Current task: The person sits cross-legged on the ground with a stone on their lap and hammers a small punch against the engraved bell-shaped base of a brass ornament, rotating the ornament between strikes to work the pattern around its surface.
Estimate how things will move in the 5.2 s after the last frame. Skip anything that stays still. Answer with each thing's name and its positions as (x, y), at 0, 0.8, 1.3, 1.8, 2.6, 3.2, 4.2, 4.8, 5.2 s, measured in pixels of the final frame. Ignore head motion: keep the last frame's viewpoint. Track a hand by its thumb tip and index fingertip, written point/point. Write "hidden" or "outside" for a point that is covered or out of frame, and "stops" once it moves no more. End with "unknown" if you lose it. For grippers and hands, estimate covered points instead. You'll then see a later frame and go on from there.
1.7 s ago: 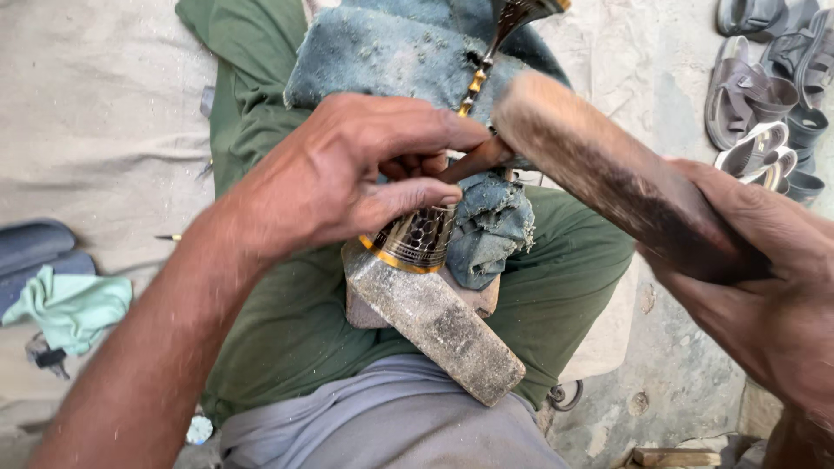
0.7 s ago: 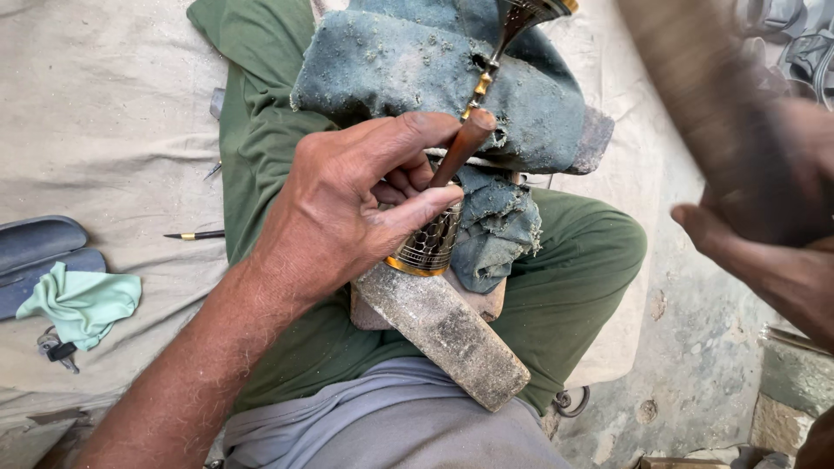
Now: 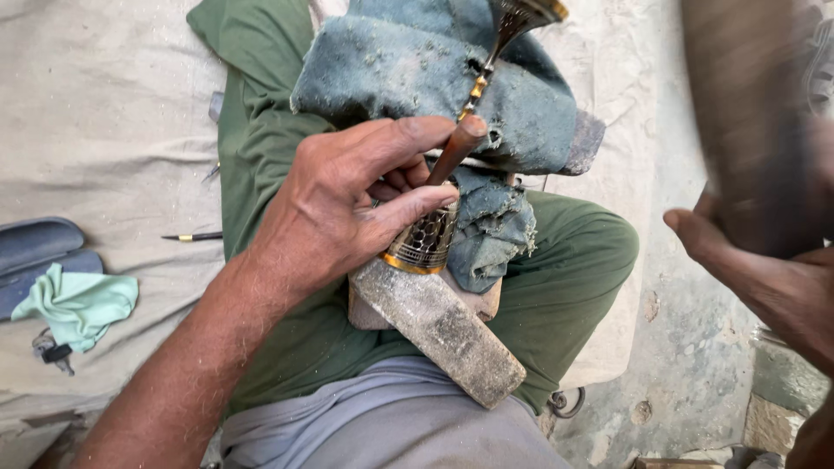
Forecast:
wooden mallet stick: (753, 124) (680, 135) (813, 162) (823, 124) (597, 286) (588, 265) (596, 298) (590, 321) (601, 295)
small brown engraving punch: (452, 154) (461, 160) (450, 147) (446, 139) (314, 225) (253, 216) hidden hidden hidden
engraved brass goblet ornament: (426, 231) (427, 230) (428, 230) (429, 227) (420, 202) stops
left hand: (449, 198)/(461, 118) (451, 206)/(476, 133) (447, 194)/(451, 117) (447, 185)/(451, 113) (344, 235)/(325, 224) (292, 211)/(269, 203) (344, 110)/(360, 94) (330, 94)/(339, 82) (364, 126)/(378, 104)
right hand: (648, 238)/(673, 151) (650, 242)/(696, 159) (702, 194)/(724, 213) (664, 214)/(679, 134) (479, 265)/(502, 253) (481, 253)/(502, 239) (486, 272)/(509, 249) (480, 280)/(503, 256) (484, 271)/(507, 256)

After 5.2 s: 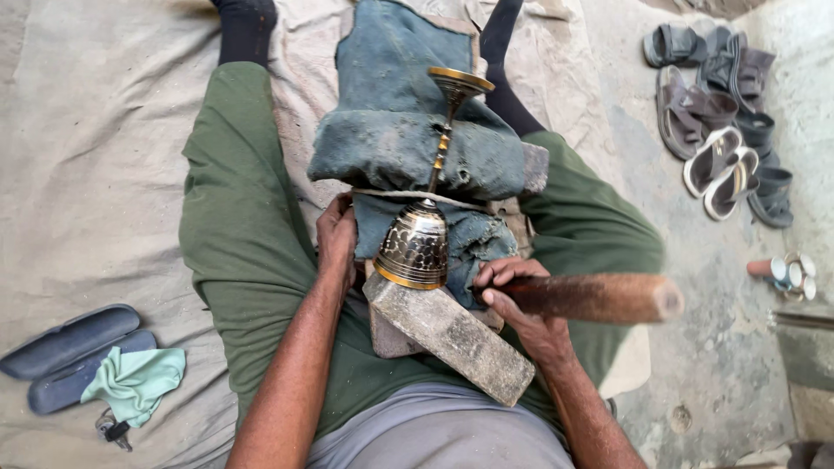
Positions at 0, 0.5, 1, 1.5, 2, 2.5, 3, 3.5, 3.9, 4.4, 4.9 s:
wooden mallet stick: (586, 297) (597, 318) (509, 312) (532, 291) (516, 294) (506, 285) (569, 260) (482, 200) (413, 222) (569, 258) (647, 225)
small brown engraving punch: hidden hidden hidden hidden hidden (296, 189) (404, 213) (406, 273) (369, 264) (417, 261) (452, 260)
engraved brass goblet ornament: (418, 237) (418, 237) (418, 237) (418, 237) (418, 237) (418, 237) (426, 251) (409, 242) (399, 257) (417, 229) (419, 222)
left hand: (360, 193)/(369, 174) (373, 220)/(385, 192) (354, 194)/(357, 182) (307, 141)/(316, 136) (282, 214)/(278, 203) (324, 202)/(315, 179) (410, 244)/(405, 198) (387, 288)/(390, 252) (366, 282)/(366, 253) (423, 285)/(422, 249) (444, 282)/(456, 240)
right hand: (483, 296)/(499, 279) (484, 319)/(502, 302) (447, 320)/(463, 296) (453, 306)/(470, 286) (444, 310)/(462, 286) (440, 307)/(457, 281) (471, 290)/(486, 274) (436, 277)/(453, 266) (413, 296)/(438, 265) (478, 293)/(491, 273) (576, 285)/(585, 259)

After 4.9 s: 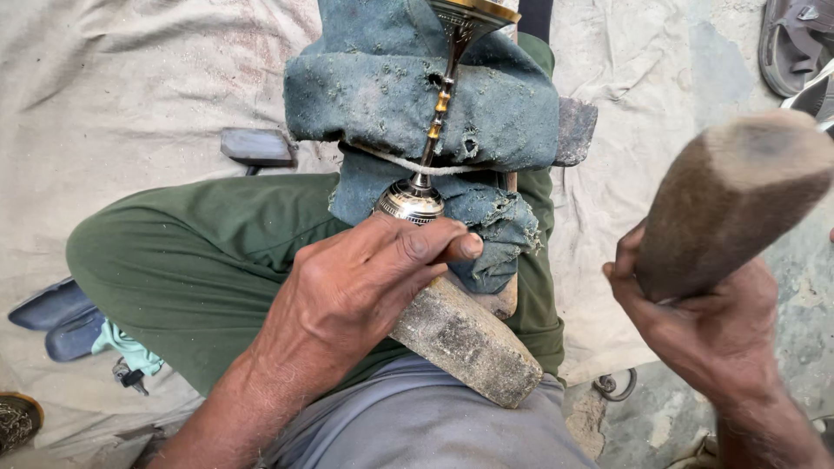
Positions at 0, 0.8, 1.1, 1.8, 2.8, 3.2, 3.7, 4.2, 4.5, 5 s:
wooden mallet stick: (730, 202) (634, 217) (617, 219) (615, 218) (695, 154) (756, 162) (561, 228) (550, 228) (551, 213) (566, 223)
small brown engraving punch: (456, 249) (461, 237) (461, 238) (460, 235) (426, 223) (429, 231) (444, 234) (436, 231) (447, 224) (449, 222)
left hand: (446, 274)/(462, 226) (448, 268)/(465, 221) (447, 269)/(467, 217) (445, 268)/(469, 216) (427, 257)/(428, 202) (431, 256)/(433, 208) (435, 256)/(444, 221) (436, 251)/(437, 201) stops
right hand: (616, 269)/(634, 239) (647, 251)/(657, 223) (660, 262)/(668, 228) (664, 260)/(676, 224) (637, 244)/(670, 208) (633, 248)/(656, 215) (617, 267)/(634, 224) (624, 260)/(634, 210) (630, 257)/(634, 221) (643, 267)/(652, 209)

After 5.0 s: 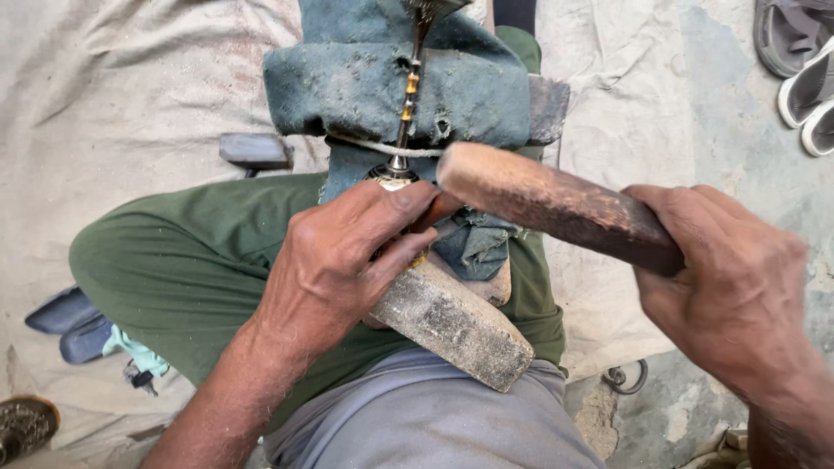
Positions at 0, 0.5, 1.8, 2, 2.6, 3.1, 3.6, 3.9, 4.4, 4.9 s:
wooden mallet stick: (560, 208) (579, 191) (571, 188) (570, 195) (687, 138) (710, 167) (550, 173) (550, 124) (659, 107) (561, 161)
small brown engraving punch: (438, 210) (441, 210) (438, 208) (432, 204) (432, 200) (410, 187) (400, 187) (400, 182) (405, 186) (409, 187)
engraved brass goblet ornament: (394, 177) (395, 175) (393, 178) (390, 176) (395, 175) (407, 235) (408, 232) (411, 234) stops
left hand: (431, 237)/(430, 188) (431, 240)/(438, 193) (431, 236)/(432, 182) (428, 236)/(424, 181) (431, 230)/(440, 181) (417, 222)/(413, 157) (414, 211)/(396, 158) (414, 213)/(393, 162) (416, 215)/(404, 156) (418, 217)/(400, 168)
right hand: (641, 248)/(645, 188) (643, 239)/(657, 200) (647, 234)/(649, 177) (639, 235)/(643, 174) (653, 238)/(667, 194) (636, 236)/(662, 163) (619, 223)/(619, 135) (614, 206)/(606, 121) (629, 208)/(643, 144) (620, 206)/(602, 118)

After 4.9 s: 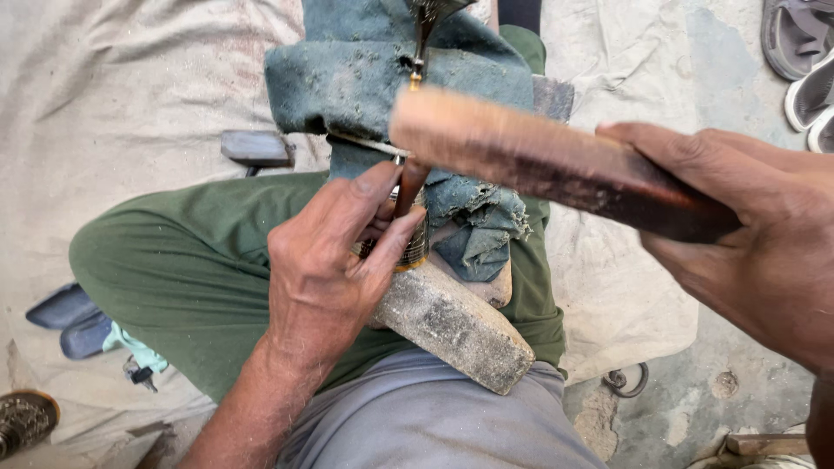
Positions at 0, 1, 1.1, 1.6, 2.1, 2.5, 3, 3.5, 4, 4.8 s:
wooden mallet stick: (563, 163) (576, 137) (570, 145) (618, 134) (733, 173) (585, 158) (608, 144) (612, 162) (646, 147) (583, 183)
small brown engraving punch: (409, 188) (412, 188) (413, 189) (417, 192) (421, 161) (440, 165) (445, 164) (453, 167) stops
left hand: (419, 218)/(401, 168) (419, 218)/(406, 167) (419, 220)/(407, 167) (418, 223)/(419, 169) (430, 203)/(425, 133) (437, 204)/(434, 141) (433, 207)/(431, 145) (441, 206)/(455, 144) (440, 211)/(456, 153) (442, 209)/(468, 144)
right hand: (623, 209)/(606, 120) (627, 215)/(648, 158) (636, 218)/(645, 142) (623, 252)/(630, 167) (633, 236)/(675, 143) (610, 253)/(626, 144) (602, 250)/(622, 146) (611, 257)/(641, 167) (604, 250)/(638, 195) (601, 256)/(625, 164)

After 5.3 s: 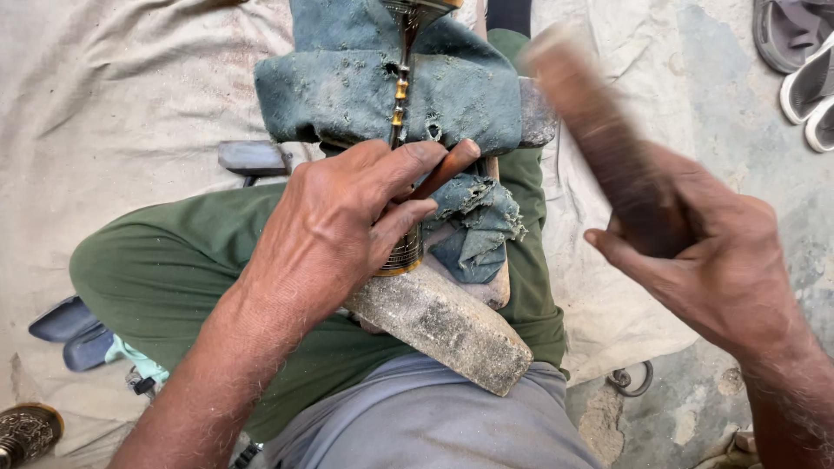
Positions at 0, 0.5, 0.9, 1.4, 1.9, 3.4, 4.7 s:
wooden mallet stick: (610, 143) (675, 127) (576, 173) (581, 176) (541, 169) (558, 79) (584, 93)
small brown engraving punch: (443, 171) (438, 175) (438, 172) (438, 177) (397, 184) (380, 160) (400, 153)
engraved brass goblet ornament: (403, 246) (403, 250) (402, 247) (401, 249) (393, 235) (397, 223) (399, 232)
left hand: (427, 211)/(437, 151) (428, 209)/(433, 151) (425, 212)/(428, 151) (425, 216)/(432, 156) (400, 213)/(398, 169) (401, 202)/(381, 130) (415, 200)/(395, 129)
right hand: (603, 250)/(628, 155) (616, 237)/(651, 162) (600, 243)/(622, 149) (610, 249)/(626, 161) (540, 254)/(560, 177) (636, 146)/(630, 45) (631, 200)/(632, 101)

